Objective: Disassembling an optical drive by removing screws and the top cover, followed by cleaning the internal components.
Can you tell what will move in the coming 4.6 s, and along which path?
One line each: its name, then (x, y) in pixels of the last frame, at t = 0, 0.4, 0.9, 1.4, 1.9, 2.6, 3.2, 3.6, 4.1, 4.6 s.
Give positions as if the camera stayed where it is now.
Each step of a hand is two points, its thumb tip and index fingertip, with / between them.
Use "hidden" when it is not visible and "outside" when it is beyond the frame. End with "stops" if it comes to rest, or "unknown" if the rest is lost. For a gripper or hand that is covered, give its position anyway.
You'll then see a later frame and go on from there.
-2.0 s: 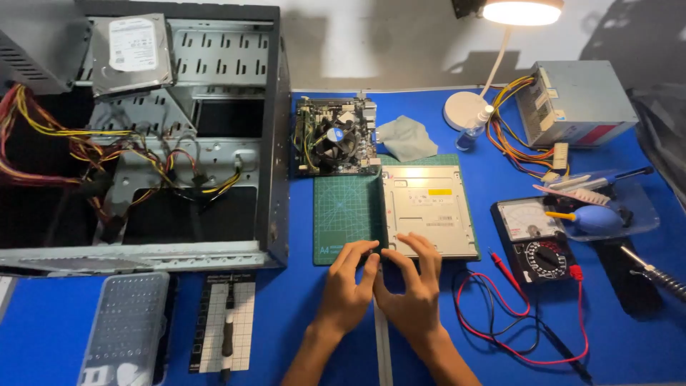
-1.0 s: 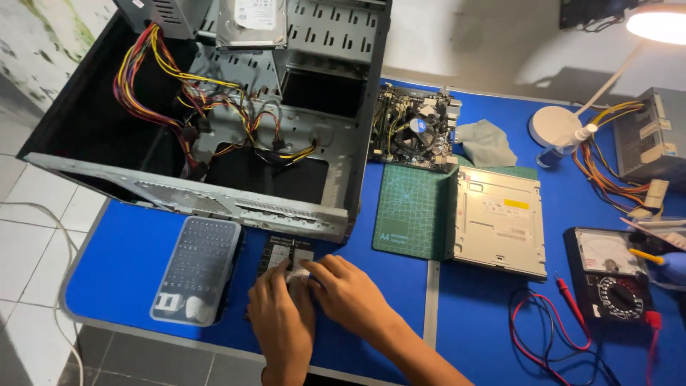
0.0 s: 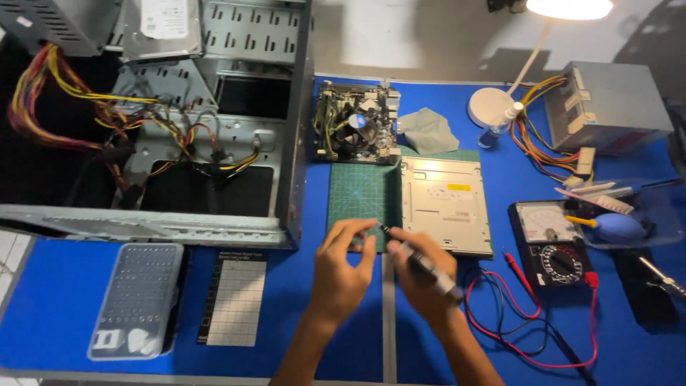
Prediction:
black and silver precision screwdriver: (426, 266) (469, 172) (450, 148) (424, 137) (426, 143) (433, 142) (436, 140) (436, 134) (439, 134) (443, 135)
left hand: (371, 238)/(376, 223) (408, 203)/(396, 182) (411, 188)/(403, 168) stops
right hand: (395, 246)/(393, 234) (437, 163)/(438, 174) (421, 144)/(424, 156) (412, 153)/(421, 152) (414, 161)/(415, 158) (417, 158)/(420, 161) (419, 154)/(421, 145) (419, 146)/(434, 130) (425, 143)/(434, 129) (428, 144)/(439, 130)

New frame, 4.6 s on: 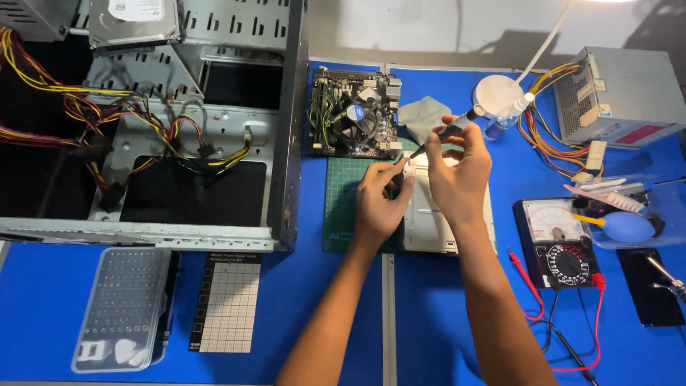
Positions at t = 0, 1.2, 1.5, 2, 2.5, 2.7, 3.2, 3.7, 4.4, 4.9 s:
black and silver precision screwdriver: (450, 130) (458, 142) (461, 144) (454, 151) (454, 163) (460, 165) (458, 169) (447, 173) (494, 168) (493, 175)
left hand: (411, 181)/(403, 161) (411, 182)/(402, 160) (412, 181)/(403, 159) (413, 182)/(403, 159) (412, 182)/(404, 160) (412, 182)/(404, 160) (410, 179)/(404, 159) (392, 171)/(392, 166) (396, 181)/(400, 175) (406, 183)/(401, 173)
right hand: (432, 137)/(445, 122) (438, 139)/(451, 128) (436, 138)/(445, 144) (434, 148)/(444, 144) (436, 158)/(446, 145) (442, 165)/(449, 152) (437, 168)/(442, 154) (424, 171)/(425, 157) (486, 145)/(467, 179) (465, 172)/(486, 187)

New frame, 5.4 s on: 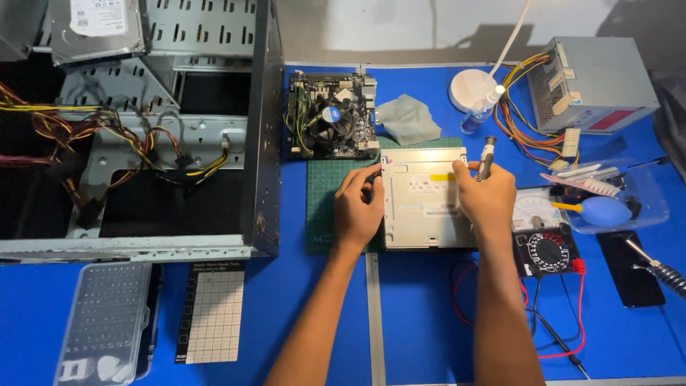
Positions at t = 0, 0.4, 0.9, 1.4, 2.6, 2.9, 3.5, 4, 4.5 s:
black and silver precision screwdriver: (485, 166) (490, 166) (498, 165) (481, 166) (479, 150) (470, 147) (463, 149) (465, 151) (472, 168)
silver metal drive cover with yellow label: (427, 197) (429, 197) (429, 182) (420, 157) (429, 119) (425, 119) (418, 115) (421, 119) (418, 122)
left hand: (378, 180)/(380, 167) (385, 180)/(383, 163) (396, 193)/(384, 164) (387, 166)/(375, 146) (404, 153)/(385, 133) (398, 149)/(383, 131) (389, 158)/(384, 135) (403, 155)/(394, 145) (391, 171)/(377, 148)
right hand: (457, 165)/(467, 171) (466, 169)/(472, 169) (470, 161)/(471, 162) (451, 160)/(463, 154) (451, 149)/(461, 143) (448, 147)/(454, 140) (451, 151)/(466, 142) (445, 154)/(455, 156) (457, 170)/(461, 174)

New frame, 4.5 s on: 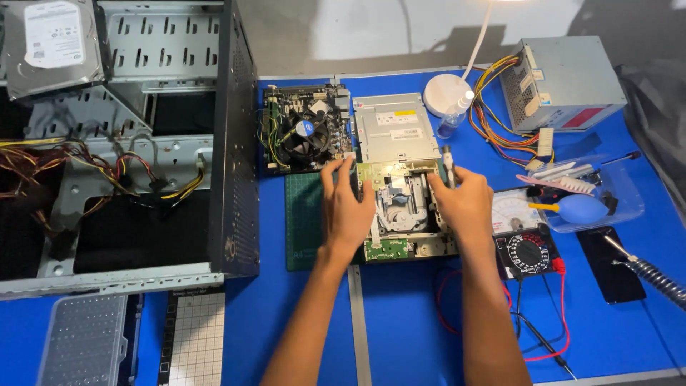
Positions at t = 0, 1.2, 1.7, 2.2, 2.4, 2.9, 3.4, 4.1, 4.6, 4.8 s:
black and silver precision screwdriver: (449, 173) (425, 194) (403, 184) (333, 229) (299, 253) (274, 284) (273, 287) (284, 274) stops
optical drive body: (405, 210) (375, 218) stops
left hand: (367, 182)/(353, 159) (330, 203)/(326, 184) (386, 212)/(372, 194) (324, 258)/(324, 244) (292, 283)/(296, 267) (277, 296)/(281, 293) (282, 298)/(271, 280) (486, 224)/(489, 210) (532, 186)/(544, 165) (523, 188)/(534, 172)
right hand: (434, 176)/(439, 180) (410, 196)/(414, 204) (399, 193)/(393, 187) (326, 237)/(326, 244) (291, 268)/(302, 248) (268, 287)/(280, 270) (275, 287)/(283, 278) (488, 215)/(489, 211) (536, 183)/(556, 167) (524, 181)/(534, 169)

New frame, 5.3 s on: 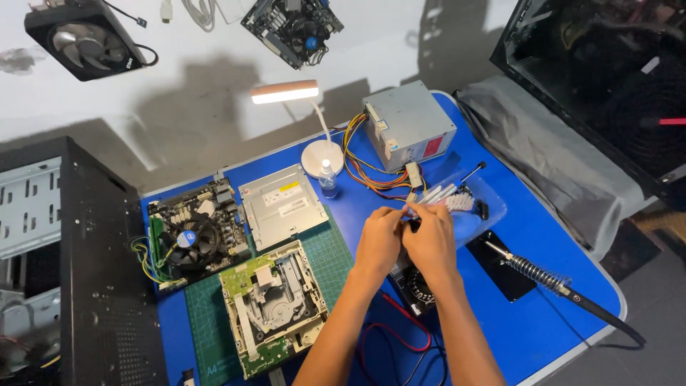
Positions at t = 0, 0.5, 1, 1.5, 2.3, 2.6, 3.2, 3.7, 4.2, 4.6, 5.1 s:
pink cleaning brush: (442, 205) (446, 205) (435, 200) (311, 231) (285, 261) (275, 265) (263, 261) (261, 265) (261, 266) (255, 270) (257, 272)
left hand: (400, 225)/(405, 217) (403, 215)/(410, 198) (405, 215)/(408, 210) (326, 296)/(317, 288) (238, 311)/(223, 273) (234, 309)/(221, 270) (219, 303)/(224, 269) (215, 303)/(223, 269) (210, 298)/(220, 275) (217, 293)/(222, 272) (216, 290)/(222, 274)
right hand: (404, 223)/(409, 206) (410, 220)/(413, 199) (414, 226)/(412, 209) (315, 249)/(309, 238) (277, 273)/(277, 264) (260, 276)/(261, 265) (257, 273)/(247, 262) (253, 276)/(243, 263) (249, 279)/(245, 265) (254, 283)/(238, 269) (246, 282)/(236, 270)

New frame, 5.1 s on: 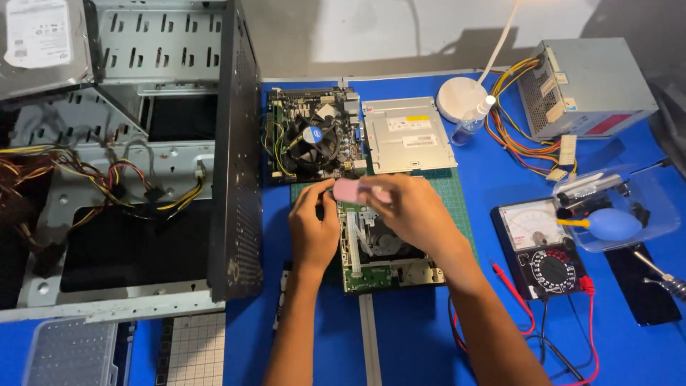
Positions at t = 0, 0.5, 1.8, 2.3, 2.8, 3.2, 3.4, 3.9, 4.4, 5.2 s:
pink cleaning brush: (359, 192) (362, 194) (359, 194) (359, 196) (364, 195) (371, 185) (368, 193) (369, 191) (368, 190) (366, 195)
right hand: (363, 196)/(354, 180) (368, 198)/(357, 182) (368, 196)/(354, 180) (368, 199)/(355, 184) (372, 200)/(356, 186) (379, 191)/(367, 175) (374, 194)/(360, 183) (379, 194)/(363, 178) (375, 197)/(362, 180) (379, 200)/(364, 186)

